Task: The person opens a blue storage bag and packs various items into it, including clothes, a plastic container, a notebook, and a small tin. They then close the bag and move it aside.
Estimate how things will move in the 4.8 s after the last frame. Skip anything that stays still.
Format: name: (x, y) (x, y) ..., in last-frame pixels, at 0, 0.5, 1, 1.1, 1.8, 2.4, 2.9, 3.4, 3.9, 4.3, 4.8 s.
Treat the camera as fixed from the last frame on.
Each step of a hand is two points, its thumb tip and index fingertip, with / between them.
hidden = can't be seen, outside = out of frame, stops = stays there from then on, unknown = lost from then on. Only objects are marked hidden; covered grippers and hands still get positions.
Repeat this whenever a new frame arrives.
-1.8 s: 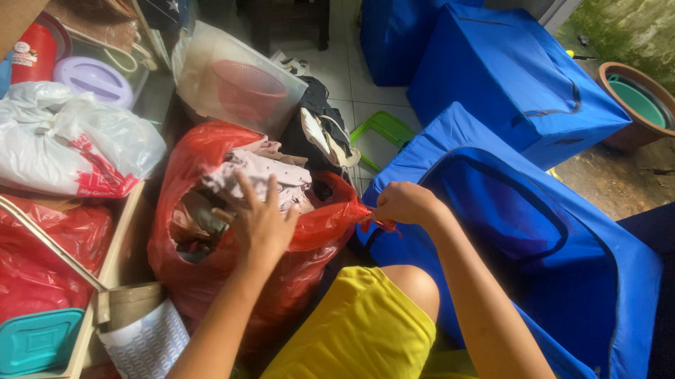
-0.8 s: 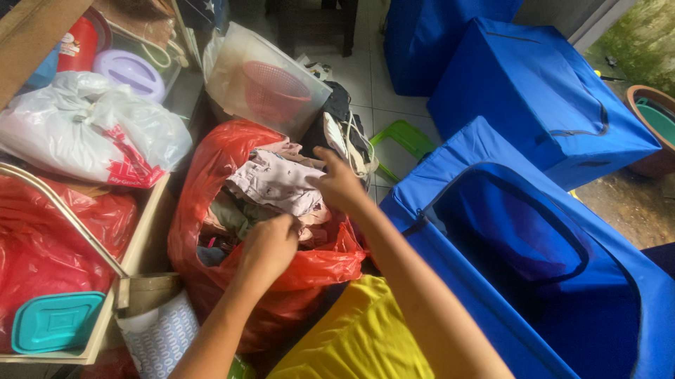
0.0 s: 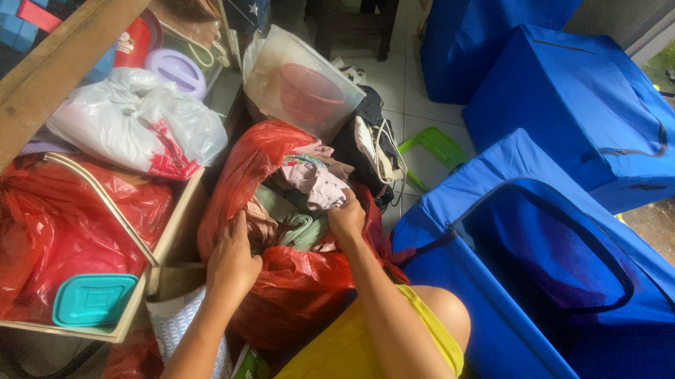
bundle of pink and green clothes: (301, 200) (369, 209) (619, 205) (661, 220) (490, 224) (493, 233) stops
patterned cylindrical holder with long white handle: (185, 316) (185, 316) (185, 316) (185, 316) (185, 316) (185, 316) (185, 316) (185, 316) outside outside (320, 250)
blue jeans: hidden hidden (293, 231) (293, 231) (293, 231) (293, 231) (276, 248) (254, 264) stops
left hand: (256, 255)/(238, 210) (328, 227)/(326, 181) (541, 197)/(572, 159) (575, 206)/(612, 168) (422, 227)/(433, 205) (278, 254)/(277, 230) (247, 250)/(244, 237) (260, 246)/(256, 236) (141, 353)/(144, 334) outside/(133, 367) (317, 190)/(316, 139)
right hand: (332, 205)/(340, 187) (406, 220)/(401, 209) (670, 248)/outside outside (502, 228)/(520, 219) (329, 232)/(328, 213) (308, 294)/(310, 261) (273, 246)/(281, 207) (178, 281)/(184, 266) (174, 286)/(172, 268) (374, 181)/(389, 174)

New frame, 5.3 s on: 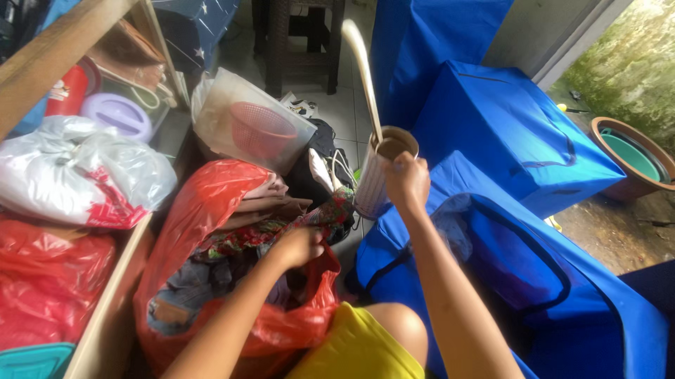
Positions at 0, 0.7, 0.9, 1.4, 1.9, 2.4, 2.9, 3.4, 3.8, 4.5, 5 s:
patterned cylindrical holder with long white handle: (382, 174) (358, 209) (362, 219) stops
dark purple shirt with yellow lettering: (269, 297) (269, 297) (267, 284) (320, 265) (447, 265) (402, 281) (403, 271) (490, 250) (579, 304) (500, 332) hidden
blue jeans: (195, 290) (200, 279) (202, 286) (291, 271) (280, 318) (297, 288) (329, 272) (442, 224) (372, 271) (346, 284) (431, 247)
left hand: (322, 252)/(316, 243) (262, 281)/(250, 239) (256, 264)/(240, 241) (349, 217)/(329, 175) (340, 315)/(333, 242) (340, 262)/(358, 236) (348, 299)/(327, 216) (406, 171)/(424, 132) (552, 265)/(551, 226) (273, 281)/(282, 245) (367, 287)/(339, 228)
right hand: (386, 164)/(397, 161) (321, 222)/(327, 210) (283, 279)/(282, 243) (331, 226)/(352, 194) (513, 218)/(546, 186) (380, 294)/(384, 220) (405, 251)/(412, 223) (488, 241)/(523, 225) (584, 315)/(611, 310) (330, 294)/(324, 248) (503, 217)/(493, 213)

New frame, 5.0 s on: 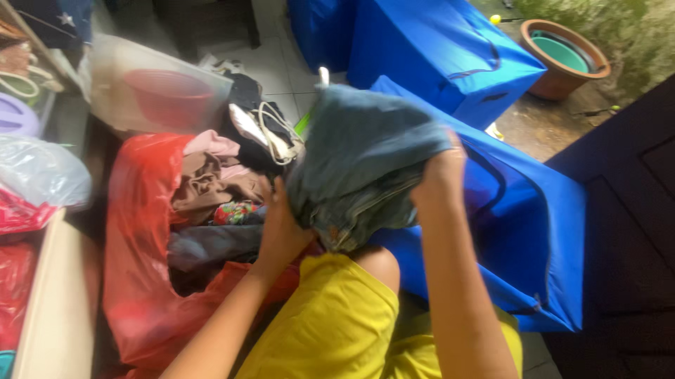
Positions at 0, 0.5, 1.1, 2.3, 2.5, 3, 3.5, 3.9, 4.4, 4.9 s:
blue jeans: (359, 168) (505, 158) (428, 213) (392, 168) stops
bundle of brown, pink and floral clothes: (216, 184) (216, 184) (216, 184) (219, 195) (226, 197) (279, 185) (421, 175) (413, 192) (476, 213) (475, 210)
left hand: (320, 228)/(278, 175) (469, 105)/(467, 81) (373, 164)/(380, 147) (210, 217)/(194, 194) (229, 220)/(226, 198) (291, 241)/(235, 177) (329, 226)/(290, 165) (349, 168)/(341, 139) (457, 203)/(455, 174) (373, 197)/(360, 199)
right hand: (433, 129)/(424, 127) (577, 174)/(560, 159) (417, 217)/(414, 190) (259, 232)/(271, 197) (254, 203)/(275, 191) (314, 177)/(312, 168) (511, 146)/(499, 133) (508, 187)/(497, 176) (507, 234)/(525, 231) (458, 233)/(458, 222)

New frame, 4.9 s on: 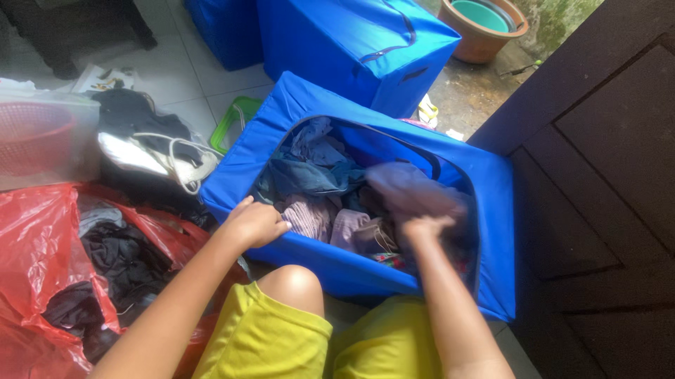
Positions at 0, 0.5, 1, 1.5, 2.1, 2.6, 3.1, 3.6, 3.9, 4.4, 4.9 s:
red plastic bag: (69, 284) (69, 284) (50, 358) (34, 349) outside outside outside outside outside outside (41, 330)
bundle of brown, pink and floral clothes: (411, 205) (431, 224) stops
bundle of black clothes: (114, 274) (114, 274) (114, 274) (114, 274) (95, 301) (40, 300) (59, 283) (67, 302) (140, 252) (388, 191) (349, 224)
left hand: (290, 226)/(279, 228) (231, 231)/(235, 223) (27, 375)/outside (106, 341)/(118, 295) (51, 337)/(56, 302) outside outside (46, 232)/(74, 217) (171, 286)/(38, 215) (240, 252)/(182, 202) (214, 255)/(211, 230)
right hand: (396, 236)/(396, 221) (310, 221)/(317, 208) (141, 327)/(138, 312) (182, 349)/(190, 344) (115, 331)/(113, 276) (96, 257)/(104, 243) (143, 172)/(142, 167) (89, 251)/(84, 231) (208, 167)/(195, 159) (473, 136)/(472, 133) (362, 202)/(370, 185)

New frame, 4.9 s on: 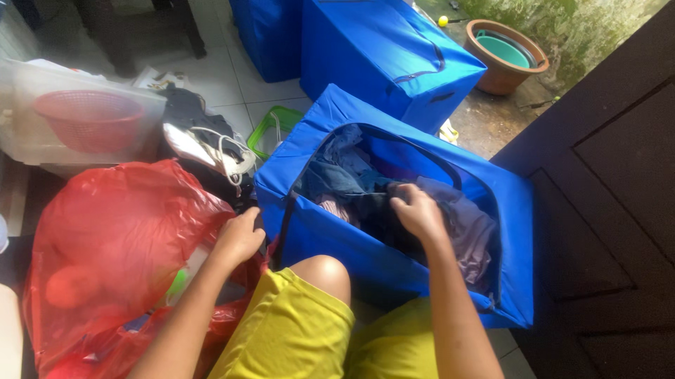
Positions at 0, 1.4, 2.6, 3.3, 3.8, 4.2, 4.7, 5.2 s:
red plastic bag: (127, 263) (139, 277) (179, 174) (180, 184) (194, 196) (198, 159) (201, 144) (150, 148)
bundle of black clothes: (385, 216) (400, 222) stops
left hand: (259, 231)/(257, 210) (100, 356)/(112, 345) (137, 232)/(81, 221) (96, 175)/(86, 180) (150, 144)/(151, 151) (154, 198)/(91, 201) (184, 220)/(181, 195) (175, 167)/(140, 122)
right hand: (396, 200)/(403, 187) (189, 323)/(182, 327) (229, 170)/(223, 152) (272, 193)/(268, 188) (213, 219)/(228, 222) (257, 127)/(241, 120) (250, 77)/(230, 71) (133, 136)/(131, 123)

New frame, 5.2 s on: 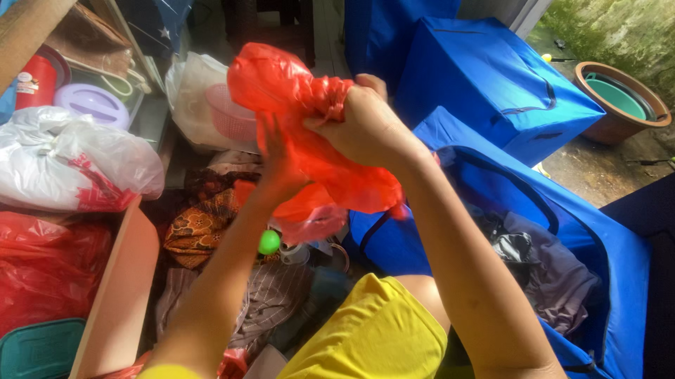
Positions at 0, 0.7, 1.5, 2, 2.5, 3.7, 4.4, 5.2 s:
red plastic bag: (311, 137) (354, 84) (427, 140) (588, 136) (581, 164) (581, 164) (581, 164) hidden
zipped blue storage bag: (490, 89) (490, 89) (490, 89) (490, 89) (496, 81) outside hidden hidden
left hand: (317, 156)/(303, 116) (331, 82)/(344, 48) (453, 175)/(469, 160) (490, 151)/(495, 126) (473, 152)/(469, 134) outside unknown
right hand: (316, 125)/(316, 116) (342, 138)/(352, 108) (451, 173)/(462, 151) (573, 172)/(578, 174) (510, 129)/(510, 133) outside unknown

